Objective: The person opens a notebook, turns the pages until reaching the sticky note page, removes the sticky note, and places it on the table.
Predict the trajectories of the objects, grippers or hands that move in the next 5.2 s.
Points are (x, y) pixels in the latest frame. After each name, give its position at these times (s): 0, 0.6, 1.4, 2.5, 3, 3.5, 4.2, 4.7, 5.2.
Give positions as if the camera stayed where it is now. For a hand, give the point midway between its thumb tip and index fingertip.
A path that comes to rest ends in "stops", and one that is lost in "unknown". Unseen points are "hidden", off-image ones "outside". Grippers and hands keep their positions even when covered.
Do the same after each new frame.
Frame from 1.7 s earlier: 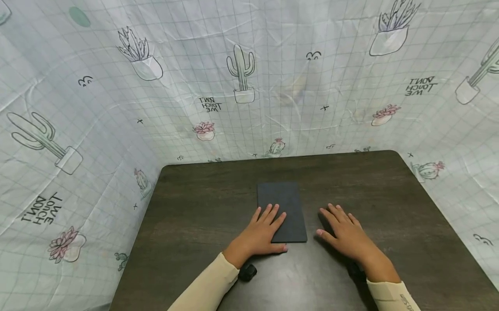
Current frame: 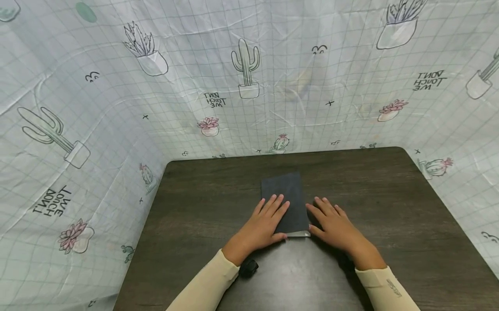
dark gray notebook with white pages: hidden (285, 203) (280, 205) (266, 202) stops

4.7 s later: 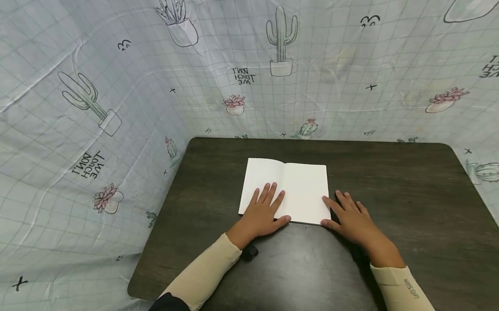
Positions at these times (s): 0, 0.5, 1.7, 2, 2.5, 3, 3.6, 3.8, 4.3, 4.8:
left hand: (290, 204) (289, 204) (313, 210) (316, 213) (314, 213) (312, 210) unknown
right hand: (326, 209) (326, 209) (336, 211) (341, 214) unknown

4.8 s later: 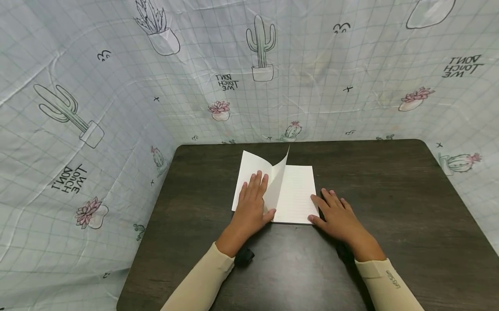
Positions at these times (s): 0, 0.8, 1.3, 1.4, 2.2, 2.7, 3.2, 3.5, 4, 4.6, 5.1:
left hand: (274, 193) (251, 193) (247, 197) (248, 198) (275, 198) (280, 201) unknown

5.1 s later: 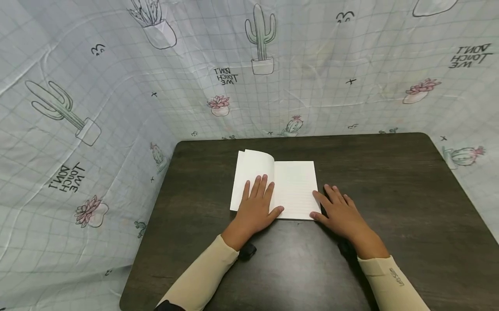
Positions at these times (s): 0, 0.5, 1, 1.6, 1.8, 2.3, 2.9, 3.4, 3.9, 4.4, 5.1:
left hand: (282, 195) (299, 206) (296, 204) (289, 206) (288, 206) (289, 197) (279, 191) (274, 195) (269, 197) (271, 197) (276, 199)

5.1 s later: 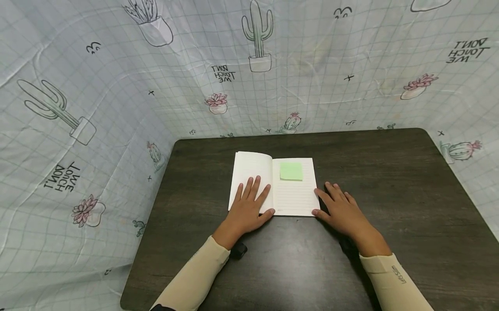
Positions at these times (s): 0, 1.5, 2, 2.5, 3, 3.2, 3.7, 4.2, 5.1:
light green sticky note: (292, 171) (292, 171) (292, 171) (285, 170) (286, 169) (286, 169) (289, 168) (297, 163) (338, 173)

